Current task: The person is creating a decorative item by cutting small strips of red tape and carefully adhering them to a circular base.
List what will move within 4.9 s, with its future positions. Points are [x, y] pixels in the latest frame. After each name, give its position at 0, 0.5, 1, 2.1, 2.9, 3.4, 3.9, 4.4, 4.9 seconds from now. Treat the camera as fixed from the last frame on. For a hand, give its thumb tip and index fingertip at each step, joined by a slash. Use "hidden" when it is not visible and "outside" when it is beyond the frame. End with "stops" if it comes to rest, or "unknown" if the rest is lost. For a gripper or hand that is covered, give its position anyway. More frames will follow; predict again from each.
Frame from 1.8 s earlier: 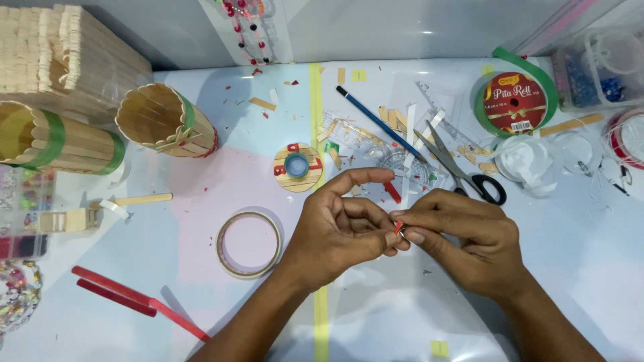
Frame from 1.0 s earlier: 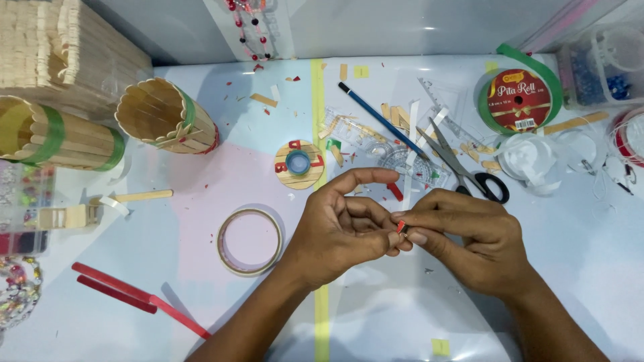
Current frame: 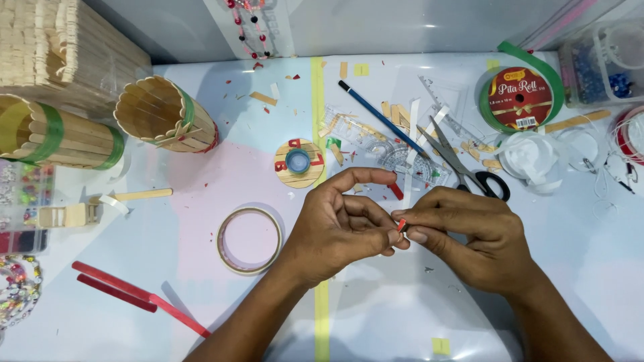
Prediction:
small red stick piece: [401, 225] [395, 210] [395, 214] [403, 218] [402, 214] [403, 217] [410, 229] stops
metal nail clipper: [406, 228] [418, 211] [440, 208] [442, 211] [440, 213] [444, 218] [431, 235] stops
left hand: [394, 236]/[397, 185] [393, 220]/[385, 184] [388, 221]/[386, 182] [399, 220]/[399, 226] [399, 221]/[400, 222] [401, 224]/[396, 228] [407, 235]/[405, 235] stops
right hand: [409, 235]/[400, 216] [420, 215]/[407, 194] [406, 208]/[400, 200] [405, 208]/[400, 212] [405, 209]/[400, 210] [433, 230]/[422, 194] [424, 250]/[423, 224] stops

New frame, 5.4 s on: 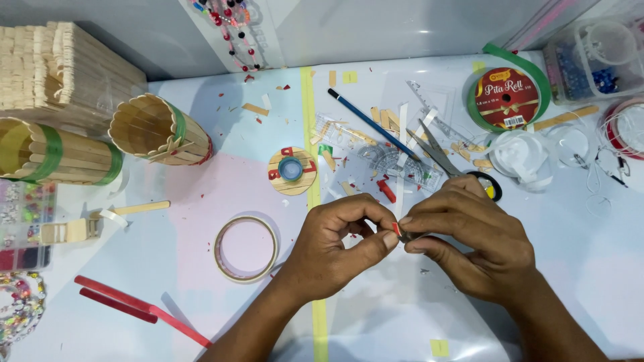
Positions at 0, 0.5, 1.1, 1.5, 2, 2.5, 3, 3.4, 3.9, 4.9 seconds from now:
metal nail clipper: [413, 236] [413, 236] [413, 235] [414, 234] [414, 236] [414, 236] [414, 237] [414, 236] [415, 238] [435, 206]
right hand: [403, 249]/[406, 227] [403, 249]/[405, 227] [402, 247]/[404, 225] [403, 247]/[405, 225] [405, 249]/[407, 225] [406, 247]/[407, 228] [407, 248]/[407, 228] [407, 244]/[409, 227] [407, 249]/[407, 227] [413, 212]/[399, 204]

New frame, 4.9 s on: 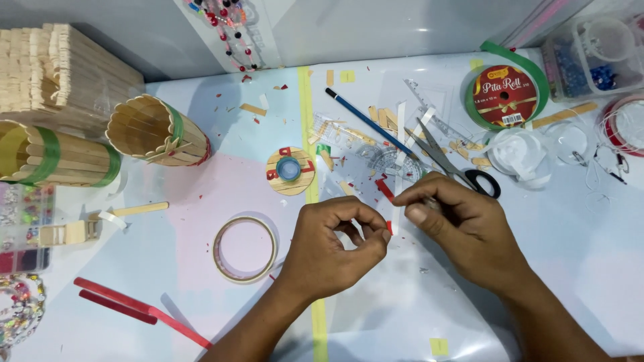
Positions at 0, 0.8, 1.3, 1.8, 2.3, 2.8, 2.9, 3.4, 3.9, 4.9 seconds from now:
small red stick piece: [388, 227] [404, 211] [393, 212] [376, 208] [383, 214] [384, 218] stops
metal nail clipper: [433, 204] [449, 205] [438, 211] [426, 218] [420, 220] stops
left hand: [382, 236]/[387, 236] [395, 227]/[390, 224] [384, 222]/[387, 225] [366, 217]/[372, 219] [374, 222]/[377, 225] [373, 227]/[379, 229] stops
right hand: [411, 210]/[397, 202] [413, 201]/[411, 209] [401, 206]/[400, 216] [418, 218]/[408, 186] [404, 223]/[402, 207] [399, 223]/[399, 208] [400, 223]/[400, 208] [402, 225]/[396, 208] stops

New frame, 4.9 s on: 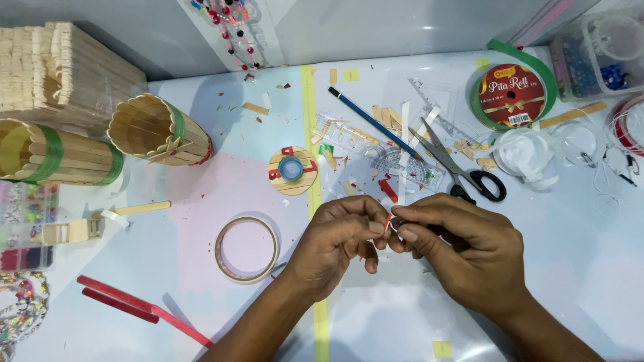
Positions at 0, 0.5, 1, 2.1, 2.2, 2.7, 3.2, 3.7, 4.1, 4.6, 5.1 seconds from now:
metal nail clipper: [421, 226] [421, 228] [421, 230] [421, 230] [421, 230] [421, 232] [420, 235] [421, 209] [404, 225] [417, 220] [418, 219]
right hand: [404, 229]/[397, 211] [403, 236]/[396, 214] [401, 238]/[394, 217] [403, 234]/[396, 214] [403, 235]/[396, 215] [403, 238]/[394, 218] [407, 243]/[400, 223] [418, 215]/[411, 202] [409, 228]/[403, 214] [398, 238]/[398, 220] [397, 239]/[397, 223]

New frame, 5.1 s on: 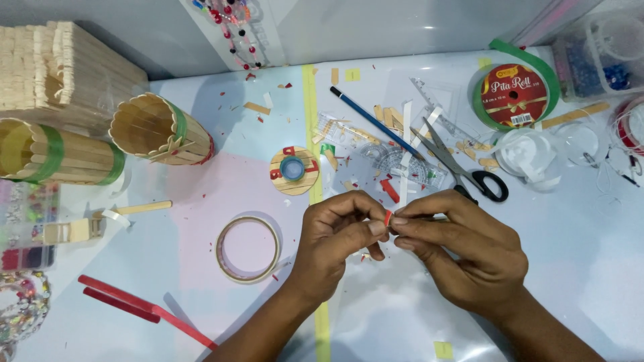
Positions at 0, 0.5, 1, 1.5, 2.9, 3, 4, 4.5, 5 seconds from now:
small red stick piece: [387, 217] [387, 217] [387, 217] [387, 217] [388, 217] [388, 217] [390, 219] [373, 204] [377, 207]
metal nail clipper: [420, 218] [419, 217] [418, 216] [395, 228] [395, 227] [395, 227] [396, 225] [409, 215] [421, 210]
left hand: [380, 226]/[387, 226] [379, 226]/[386, 226] [379, 226]/[386, 226] [378, 225]/[386, 225] [380, 226]/[385, 226] [381, 226]/[386, 226] [382, 226]/[387, 226] [368, 212]/[371, 217] [368, 216]/[371, 222]
right hand: [399, 238]/[398, 222] [396, 238]/[395, 220] [396, 236]/[396, 221] [396, 236]/[396, 218] [395, 235]/[398, 216] [395, 235]/[398, 216] [397, 232]/[401, 215] [405, 225]/[415, 207] [413, 211]/[406, 200]

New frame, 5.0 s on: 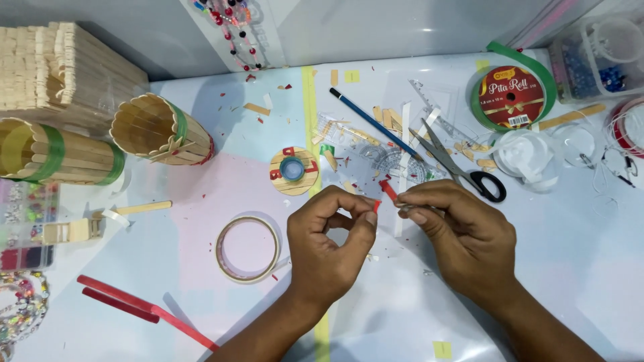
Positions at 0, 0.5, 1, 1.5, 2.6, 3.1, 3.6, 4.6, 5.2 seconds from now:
small red stick piece: [376, 206] [387, 216] stops
left hand: [368, 215]/[370, 221] [376, 223]/[381, 227] stops
right hand: [412, 210]/[405, 200] [403, 221]/[400, 203] [402, 222]/[401, 204] [400, 225]/[400, 208] stops

